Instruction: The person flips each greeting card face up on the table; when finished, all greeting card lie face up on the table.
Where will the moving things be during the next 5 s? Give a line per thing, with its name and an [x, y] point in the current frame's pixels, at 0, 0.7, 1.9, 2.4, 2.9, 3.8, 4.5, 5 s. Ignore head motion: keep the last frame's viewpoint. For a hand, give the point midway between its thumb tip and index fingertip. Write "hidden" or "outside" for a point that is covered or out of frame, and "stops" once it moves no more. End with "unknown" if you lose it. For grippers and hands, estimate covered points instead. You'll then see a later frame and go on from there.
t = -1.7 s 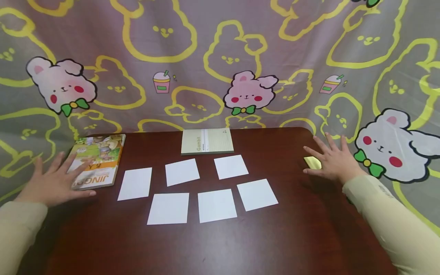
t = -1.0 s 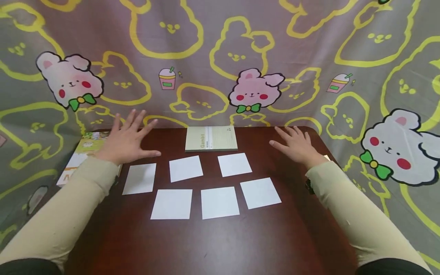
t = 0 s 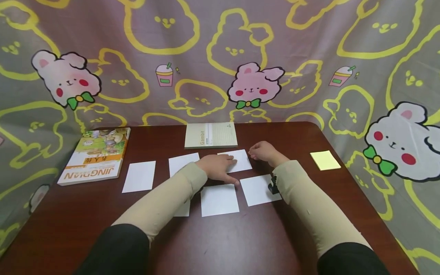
white greeting card with red calligraphy: [236, 160] [236, 161] [239, 148] [238, 147] [236, 144] [227, 129] [231, 131] [232, 143]
left hand: [238, 171] [237, 174] [220, 150] [221, 151] [221, 148] [215, 131] [211, 126] [217, 137]
right hand: [249, 153] [247, 154] [254, 144] [252, 143] [251, 144] [249, 136] [246, 138] [248, 142]

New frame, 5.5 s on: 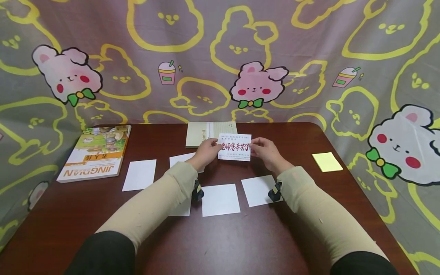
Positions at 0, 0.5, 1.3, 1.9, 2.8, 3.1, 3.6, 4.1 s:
white greeting card with red calligraphy: [234, 147] [236, 152] [237, 159] [241, 157] stops
sunflower greeting card: [181, 160] [181, 160] [181, 160] [181, 160] [188, 164] [190, 165] [189, 163] [192, 159]
left hand: [220, 142] [226, 151] [228, 158] [206, 147] unknown
right hand: [249, 145] [250, 148] [250, 155] [241, 146] [204, 157] [201, 157] [202, 155] [204, 153]

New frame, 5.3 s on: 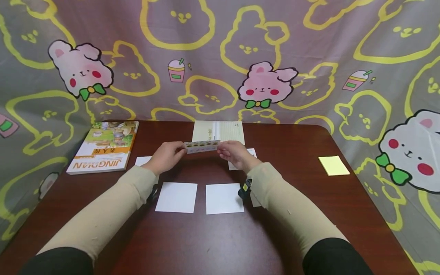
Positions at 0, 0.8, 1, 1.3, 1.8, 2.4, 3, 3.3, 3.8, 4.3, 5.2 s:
sunflower greeting card: [202, 147] [200, 151] [201, 151] [200, 149] [199, 128] [202, 146] [202, 157] [201, 159] [201, 162] [197, 162] [197, 162]
plum blossom greeting card: [142, 161] [142, 161] [142, 161] [142, 161] [142, 161] [142, 161] [142, 161] [142, 161] [142, 161] [142, 161] [158, 166]
left hand: [186, 152] [194, 140] [194, 142] [190, 140] [186, 135] [187, 140] [188, 153] [189, 156] [191, 158] [185, 152] [163, 166]
right hand: [218, 146] [212, 149] [212, 148] [212, 139] [212, 143] [217, 148] [218, 155] [218, 154] [216, 153] [216, 151] [186, 156]

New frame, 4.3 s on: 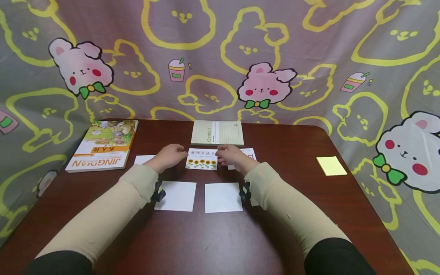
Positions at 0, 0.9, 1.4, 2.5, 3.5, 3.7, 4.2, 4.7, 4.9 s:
plum blossom greeting card: [143, 160] [161, 162] [162, 161] [166, 153] [173, 141] [173, 140] [176, 130] [176, 132] [175, 139]
left hand: [184, 151] [162, 164] [169, 164] [167, 154] [158, 144] stops
right hand: [216, 151] [186, 155] [171, 157] [173, 155] [187, 142] [187, 143] [185, 142] [185, 141] [192, 136]

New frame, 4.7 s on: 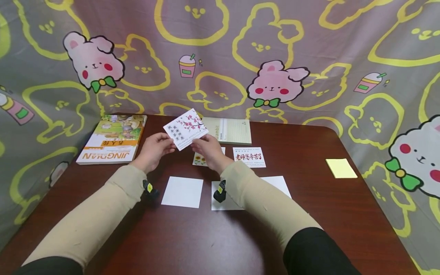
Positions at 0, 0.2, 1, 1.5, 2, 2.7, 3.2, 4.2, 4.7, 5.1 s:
plum blossom greeting card: [186, 129] [184, 135] [173, 143] stops
sunflower greeting card: [182, 192] [182, 192] [182, 192] [182, 192] [182, 192] [181, 184] [180, 184] [183, 165] [184, 157] [184, 152]
left hand: [172, 139] [169, 141] [155, 141] [157, 146] unknown
right hand: [193, 138] [201, 133] [186, 144] [176, 148] [185, 145] [198, 167] [194, 172] [200, 158] [205, 153] [201, 156]

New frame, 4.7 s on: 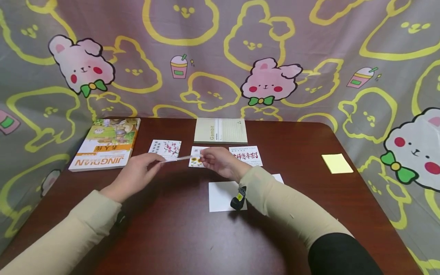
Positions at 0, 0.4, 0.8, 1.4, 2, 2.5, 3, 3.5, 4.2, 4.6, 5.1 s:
sunflower greeting card: [179, 159] [178, 155] [175, 160] [166, 174] [166, 181] [163, 184] stops
sunflower greeting card: [223, 196] [223, 196] [223, 196] [223, 196] [223, 196] [223, 196] [223, 196] [234, 195] [234, 196] [232, 194] [235, 178]
left hand: [162, 164] [157, 159] [156, 160] [149, 169] [150, 179] [150, 178] [187, 167] [226, 207] [225, 211] [226, 205] [216, 188]
right hand: [200, 154] [196, 157] [193, 164] [184, 176] [182, 180] [186, 178] [229, 167] [246, 185] [243, 183] [239, 184] [246, 168]

